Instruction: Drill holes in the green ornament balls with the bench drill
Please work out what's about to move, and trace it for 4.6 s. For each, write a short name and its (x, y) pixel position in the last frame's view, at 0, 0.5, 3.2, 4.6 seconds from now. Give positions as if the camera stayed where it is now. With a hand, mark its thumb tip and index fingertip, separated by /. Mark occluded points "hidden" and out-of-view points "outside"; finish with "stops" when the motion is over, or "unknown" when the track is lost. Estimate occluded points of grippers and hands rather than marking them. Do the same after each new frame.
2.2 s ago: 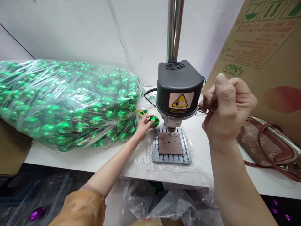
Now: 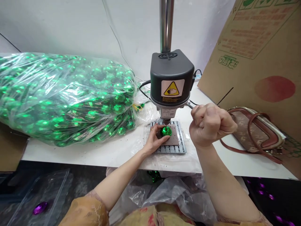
right hand: (206, 108)/(207, 127) (202, 115)/(206, 132) (213, 69)/(208, 95) (213, 80)/(209, 105)

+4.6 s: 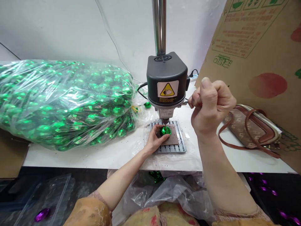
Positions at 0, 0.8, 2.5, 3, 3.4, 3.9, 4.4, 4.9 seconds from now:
shiny green ornament ball: (148, 105) (148, 105) (145, 105) (150, 115) (156, 127) (163, 128) (165, 131) (164, 131)
left hand: (170, 134)/(164, 127) (170, 134)/(164, 127) (147, 115)/(152, 111) unknown
right hand: (205, 80)/(203, 103) (198, 110)/(203, 128) (201, 67)/(201, 92) (202, 67)/(201, 91) (201, 68)/(202, 91) (202, 67)/(200, 92) (204, 71)/(202, 98) (204, 106)/(203, 125)

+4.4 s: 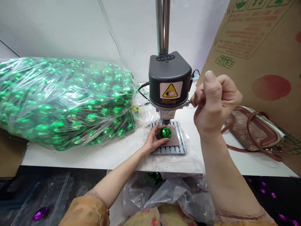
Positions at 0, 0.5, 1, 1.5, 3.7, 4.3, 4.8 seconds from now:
shiny green ornament ball: hidden hidden hidden hidden hidden (149, 119) (149, 125)
metal drill feed lever: (190, 102) (189, 107) (189, 108) (190, 103) (188, 101) (187, 102) (187, 104)
right hand: (210, 72)/(205, 99) (209, 108)/(206, 127) (201, 116)/(207, 133) (207, 79)/(204, 104) (204, 86)/(210, 110) (205, 82)/(208, 106) (208, 81)/(205, 105)

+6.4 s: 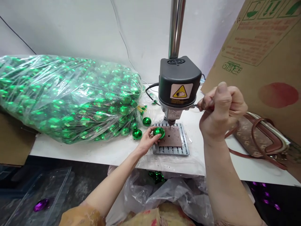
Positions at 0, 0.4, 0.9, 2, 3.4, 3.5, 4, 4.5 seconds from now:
shiny green ornament ball: (159, 132) (166, 130) (172, 131) (171, 132) (160, 176) (158, 163) (139, 172) hidden
shiny green ornament ball: (147, 121) (147, 121) (147, 121) (147, 121) (147, 121) (147, 121) (150, 120) (153, 127)
left hand: (162, 133)/(158, 128) (168, 133)/(164, 125) (174, 138)/(170, 128) (174, 139)/(170, 128) (166, 188)/(164, 172) (158, 155)/(159, 150) (152, 124)/(154, 119) (152, 125)/(149, 122)
right hand: (221, 83)/(213, 105) (223, 83)/(213, 105) (224, 83)/(214, 106) (213, 109)/(212, 129) (217, 77)/(215, 101) (220, 75)/(215, 101) (221, 75)/(215, 100) (223, 74)/(215, 100)

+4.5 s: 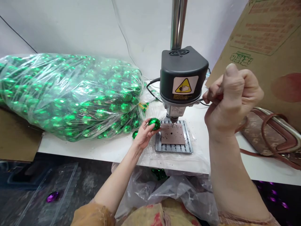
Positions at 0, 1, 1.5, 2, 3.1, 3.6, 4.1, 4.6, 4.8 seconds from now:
shiny green ornament ball: (154, 124) (167, 127) (170, 130) (173, 130) (173, 130) (172, 130) (160, 181) hidden hidden
shiny green ornament ball: (135, 135) (135, 135) (135, 135) (135, 135) (135, 135) (135, 135) (135, 135) (140, 134) (147, 130)
left hand: (154, 122)/(151, 120) (168, 128)/(162, 124) (175, 133)/(168, 125) (178, 135)/(171, 125) (179, 134)/(171, 126) (177, 134)/(170, 126) (167, 194)/(165, 178) (139, 137)/(143, 132) (151, 133)/(148, 126)
right hand: (234, 63)/(223, 94) (231, 60)/(221, 92) (228, 53)/(220, 85) (232, 61)/(221, 93) (215, 112)/(219, 130) (226, 70)/(221, 99) (226, 65)/(223, 92) stops

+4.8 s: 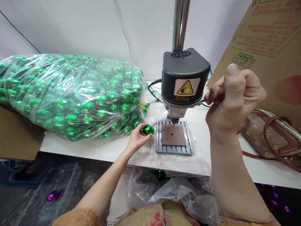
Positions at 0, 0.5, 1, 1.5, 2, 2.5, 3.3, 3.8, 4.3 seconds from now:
shiny green ornament ball: (148, 130) (169, 127) (174, 130) (175, 131) (174, 131) (174, 131) (170, 137) hidden hidden
metal drill feed lever: (203, 100) (205, 100) (205, 99) (204, 104) (203, 106) (203, 107) (204, 99) stops
left hand: (152, 134)/(149, 126) (171, 131)/(166, 124) (178, 136)/(173, 126) (178, 137)/(173, 126) (178, 137)/(173, 126) (178, 137)/(173, 126) (176, 142)/(169, 133) (157, 137)/(162, 135) unknown
right hand: (230, 66)/(226, 93) (231, 64)/(226, 92) (235, 64)/(227, 93) (230, 97)/(220, 121) (222, 109)/(220, 129) (218, 116)/(219, 132) (226, 63)/(228, 89) (228, 65)/(225, 93) (229, 67)/(225, 93)

